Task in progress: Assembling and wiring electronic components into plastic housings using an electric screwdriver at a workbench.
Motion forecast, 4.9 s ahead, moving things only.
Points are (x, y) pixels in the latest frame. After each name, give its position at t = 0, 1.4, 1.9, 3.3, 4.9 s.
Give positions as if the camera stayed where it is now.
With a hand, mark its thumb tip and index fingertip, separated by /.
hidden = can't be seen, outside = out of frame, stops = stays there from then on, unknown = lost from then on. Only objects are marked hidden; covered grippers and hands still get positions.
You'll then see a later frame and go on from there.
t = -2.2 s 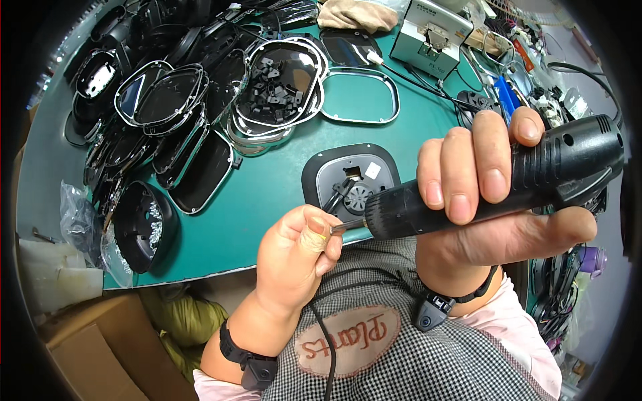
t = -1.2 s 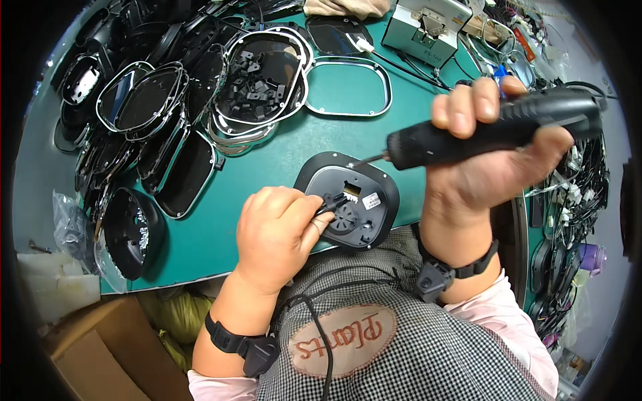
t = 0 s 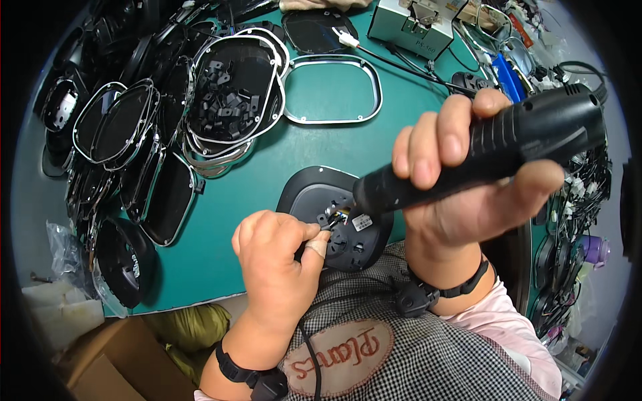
black electric screwdriver: (481, 150) (391, 113) (427, 91) (400, 100) (400, 100)
black plastic housing with cables: (336, 219) (332, 220) (337, 218) (213, 317) hidden
left hand: (320, 239)/(313, 235) (327, 229)/(316, 228) (314, 233)/(302, 229) (208, 349)/(173, 302) (95, 369)/(76, 357)
right hand: (567, 196)/(488, 89) (297, 286)/(294, 152) (410, 73)/(420, 66) (266, 333)/(228, 267) (497, 177)/(506, 154)

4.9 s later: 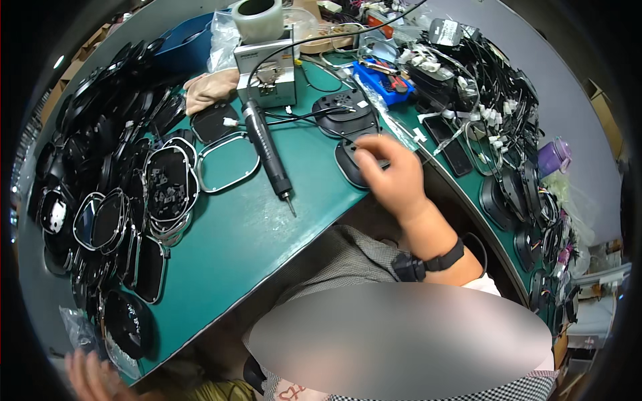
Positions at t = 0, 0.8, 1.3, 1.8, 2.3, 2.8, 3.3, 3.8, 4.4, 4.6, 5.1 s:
black plastic housing with cables: (358, 162) (347, 166) (220, 256) (222, 262) (216, 269) (220, 266) (231, 254) (223, 253) (218, 268) (233, 261) (231, 258)
left hand: (99, 362)/(86, 353) (229, 289)/(220, 275) (207, 259)/(204, 245) (206, 256)/(201, 240) (214, 236)/(215, 230) (213, 234)/(212, 228) (226, 228)/(233, 228) (214, 205)/(207, 200) (173, 222)/(199, 224) (181, 220)/(204, 234) (185, 235)/(205, 239)
right hand: (352, 161)/(357, 140) (370, 121)/(365, 113) (218, 216)/(211, 207) (180, 247)/(188, 229) (136, 190)/(143, 185) (123, 220)/(131, 219) (123, 211)/(136, 203) (124, 161)/(146, 170) (81, 115)/(104, 144) (87, 128)/(78, 108) (75, 136)/(80, 123)

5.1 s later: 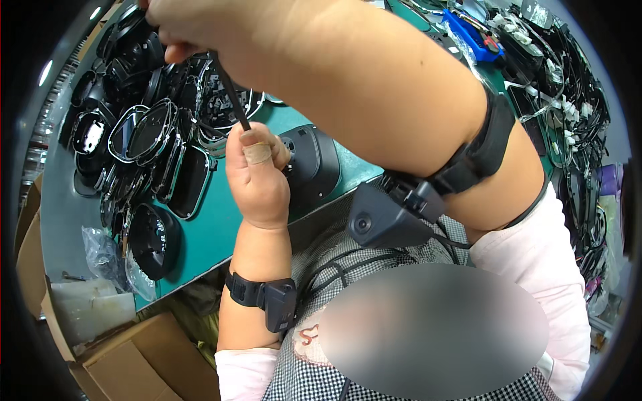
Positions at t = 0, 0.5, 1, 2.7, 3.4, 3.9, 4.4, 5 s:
black plastic housing with cables: (305, 165) (295, 168) (295, 178) (289, 173) (311, 165) (294, 173) (292, 174) (299, 164)
left hand: (248, 132)/(270, 144) (246, 146)/(268, 163) (234, 164)/(249, 171) (231, 160)/(246, 163) (250, 161)/(272, 167) (235, 149)/(268, 151) (284, 163)/(269, 144) (283, 162)/(277, 165)
right hand: (127, 4)/outside (115, 165)/(120, 77) (252, 151)/(261, 140) (307, 167)/(326, 94) (304, 137)/(278, 119) (280, 161)/(275, 151) (285, 158)/(276, 150) (359, 39)/(374, 23)

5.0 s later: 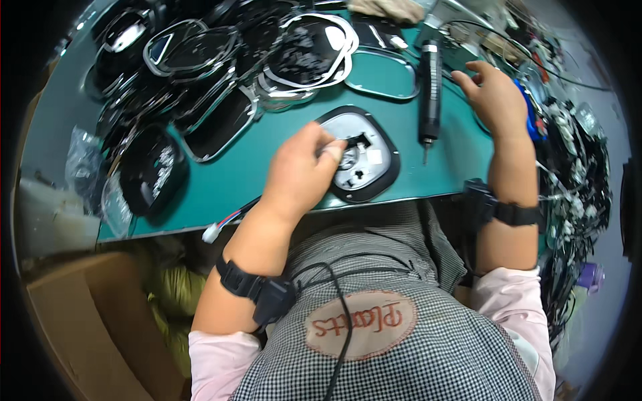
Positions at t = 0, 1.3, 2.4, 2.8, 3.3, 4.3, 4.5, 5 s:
black electric screwdriver: (429, 93) (473, 82) (442, 93) stops
left hand: (338, 145)/(330, 146) (334, 150)/(327, 149) (277, 152)/(266, 133) (117, 179)/(115, 173) (168, 163)/(161, 160) (219, 194)/(222, 187) (243, 193)/(240, 190) (276, 192)/(274, 183)
right hand: (452, 72)/(466, 65) (458, 63)/(453, 59) (355, 111)/(336, 81) (411, 101)/(402, 81) (431, 119)/(426, 103) (533, 118)/(527, 111) (510, 135)/(502, 130) (414, 50)/(406, 44)

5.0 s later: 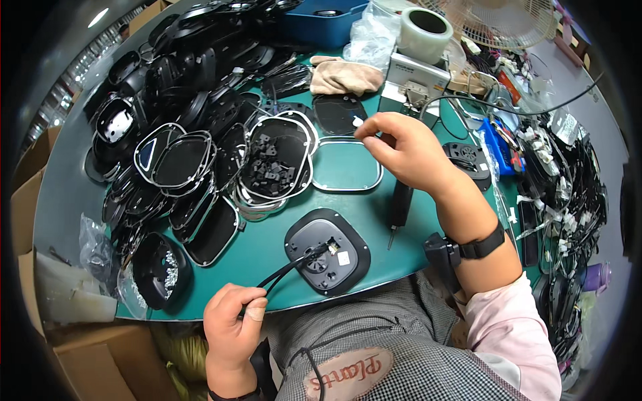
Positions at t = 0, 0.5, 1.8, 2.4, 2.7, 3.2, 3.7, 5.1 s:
small black plastic clip: hidden hidden (292, 242) (322, 273) (340, 283) (328, 268) (327, 258) (316, 249)
left hand: (263, 300)/(260, 294) (255, 299)/(251, 295) (280, 254)/(270, 238) (318, 279)/(315, 274) (328, 286)/(319, 276) (315, 253)/(303, 255) (312, 254)/(310, 261) (315, 261)/(307, 256)
right hand: (369, 144)/(362, 137) (285, 175)/(282, 161) (285, 224)/(271, 216) (327, 280)/(326, 267) (348, 288)/(348, 277) (340, 275)/(340, 262) (336, 261)/(342, 250) (327, 254)/(326, 244)

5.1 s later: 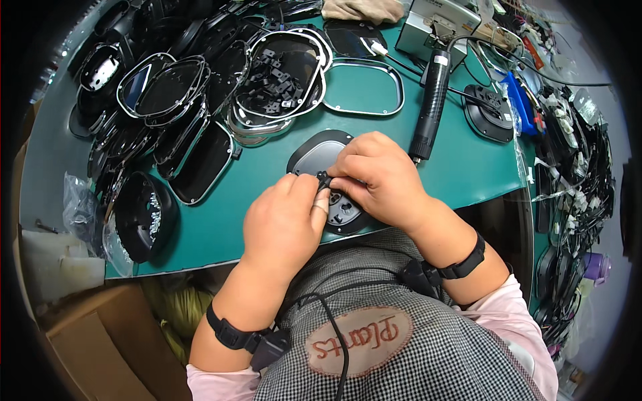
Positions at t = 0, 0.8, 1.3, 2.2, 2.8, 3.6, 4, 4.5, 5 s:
black electric screwdriver: (430, 105) (430, 105) (433, 110) (462, 127) (454, 203) (433, 84) (425, 84) (446, 83) (453, 60)
black plastic housing with cables: (330, 181) (334, 182) (334, 182) (334, 182) (334, 182) (344, 190) (340, 187) (346, 186) (346, 186)
left hand: (322, 194)/(313, 189) (222, 190)/(214, 187) (162, 214)/(155, 212) (255, 219)/(261, 209) (314, 223)/(330, 226) (330, 200)/(319, 187) (335, 207)/(334, 197) (335, 193)/(334, 186) (334, 196)/(330, 190)
right hand: (337, 187)/(336, 174) (446, 111)/(452, 94) (427, 102)/(451, 78) (585, 145)/(519, 51) (578, 292)/(541, 118) (461, 65)/(423, 53) (447, 66)/(412, 58) (497, 84)/(447, 62) (500, 159)/(435, 78)

